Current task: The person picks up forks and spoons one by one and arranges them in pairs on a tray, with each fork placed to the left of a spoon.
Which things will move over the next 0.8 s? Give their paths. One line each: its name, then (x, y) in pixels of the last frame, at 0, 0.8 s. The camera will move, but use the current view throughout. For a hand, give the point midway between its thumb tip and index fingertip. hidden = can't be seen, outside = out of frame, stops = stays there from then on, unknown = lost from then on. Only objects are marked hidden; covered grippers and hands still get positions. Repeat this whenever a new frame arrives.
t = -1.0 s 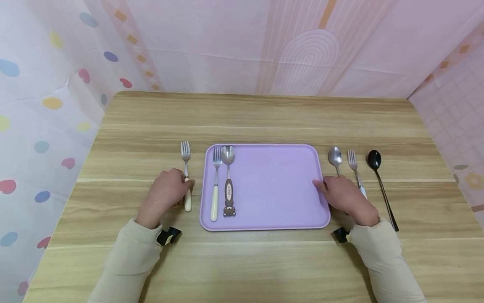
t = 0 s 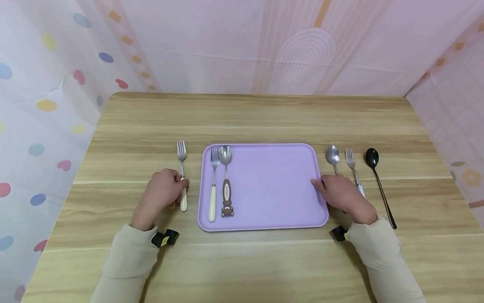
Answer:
cream-handled fork: (183, 176) (196, 168)
left hand: (174, 185) (186, 177)

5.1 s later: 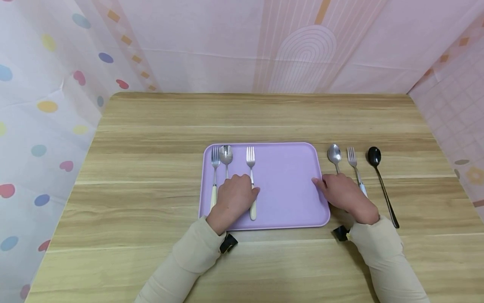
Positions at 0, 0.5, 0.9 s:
left hand: (241, 192) (242, 192) (234, 184)

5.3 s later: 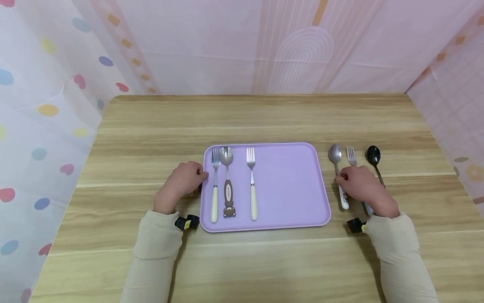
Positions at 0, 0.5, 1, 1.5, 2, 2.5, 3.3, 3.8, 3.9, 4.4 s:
spoon with white patterned handle: (340, 177) (337, 175) (332, 175) (327, 172) (308, 174) (292, 175) (274, 179) (271, 180) stops
right hand: (328, 181) (327, 180) (322, 180) (318, 177) (300, 179) (284, 181) (267, 184) (264, 185) (264, 185) (259, 187)

